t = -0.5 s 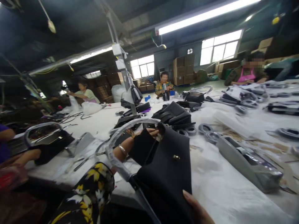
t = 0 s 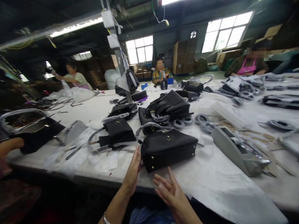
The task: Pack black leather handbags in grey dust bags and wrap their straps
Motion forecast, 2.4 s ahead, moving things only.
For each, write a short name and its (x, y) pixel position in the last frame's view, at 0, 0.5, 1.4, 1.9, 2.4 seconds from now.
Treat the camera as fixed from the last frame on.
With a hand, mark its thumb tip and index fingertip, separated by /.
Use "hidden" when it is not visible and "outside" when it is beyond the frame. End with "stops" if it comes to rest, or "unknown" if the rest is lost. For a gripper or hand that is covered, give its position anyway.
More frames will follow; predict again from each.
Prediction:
black leather handbag: (167, 149) (161, 153) (157, 157) (155, 161) (155, 162)
left hand: (136, 151)/(137, 145) (141, 155)/(134, 145) (149, 174)/(153, 158) (144, 180)/(147, 160) (140, 175)/(153, 169)
right hand: (161, 183)/(163, 166) (186, 156)/(191, 143) (199, 179)/(193, 170) (178, 175)/(168, 160) (173, 174)/(158, 165)

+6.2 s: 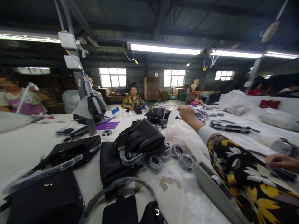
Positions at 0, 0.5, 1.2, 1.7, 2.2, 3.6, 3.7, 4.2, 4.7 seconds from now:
translucent white wrapping sheet: (177, 129) (148, 187) outside outside outside outside outside stops
right hand: (177, 110)/(178, 111) (150, 159)/(144, 148) outside outside outside outside outside outside outside

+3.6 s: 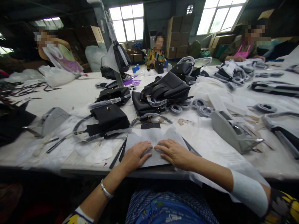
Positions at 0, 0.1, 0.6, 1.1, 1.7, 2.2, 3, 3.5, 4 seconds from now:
black leather handbag: (153, 147) (153, 146) (152, 146) (152, 147) (153, 146) (152, 142) (152, 137) (149, 140) (146, 142)
translucent white wrapping sheet: (154, 146) (153, 146) (153, 146) (153, 147) (154, 147) (154, 143) (152, 142) (149, 143) (147, 144)
left hand: (150, 155)/(152, 148) (150, 154)/(153, 148) (150, 155)/(153, 149) (150, 155)/(152, 151) (149, 160)/(152, 146) (144, 149)/(148, 143) (150, 141)/(146, 140) unknown
right hand: (161, 156)/(154, 148) (160, 156)/(154, 149) (162, 157)/(154, 151) (161, 158)/(154, 150) (164, 160)/(155, 147) (165, 151)/(159, 142) (162, 138)/(161, 136) unknown

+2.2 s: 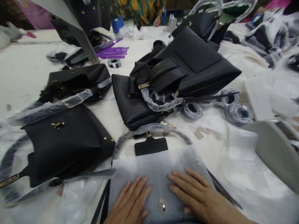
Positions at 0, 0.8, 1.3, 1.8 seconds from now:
black leather handbag: (156, 184) (155, 175) (150, 180) (145, 185)
translucent white wrapping sheet: (160, 187) (157, 187) (152, 187) (147, 188)
left hand: (144, 208)/(149, 189) (154, 187)/(144, 178) unknown
right hand: (182, 207)/(169, 188) (176, 182)/(170, 171) unknown

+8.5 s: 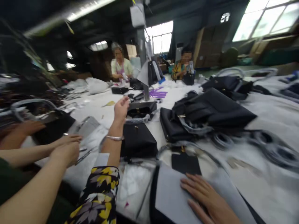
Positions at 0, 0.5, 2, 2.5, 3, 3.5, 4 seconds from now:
black leather handbag: hidden (198, 205) (192, 188) (192, 186) (191, 188) (191, 191) (191, 197)
translucent white wrapping sheet: hidden (201, 206) (194, 191) (194, 189) (194, 193) (193, 196) (194, 204)
left hand: (131, 101)/(130, 98) outside/(205, 216) unknown

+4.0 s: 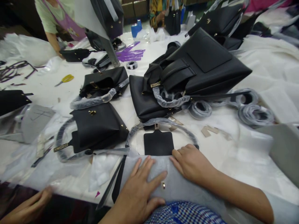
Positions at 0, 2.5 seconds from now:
black leather handbag: (160, 173) (151, 187)
translucent white wrapping sheet: (161, 179) (138, 191)
left hand: (162, 202)/(166, 173) (171, 211)/(171, 193)
right hand: (170, 157)/(175, 160) (134, 194)/(138, 186)

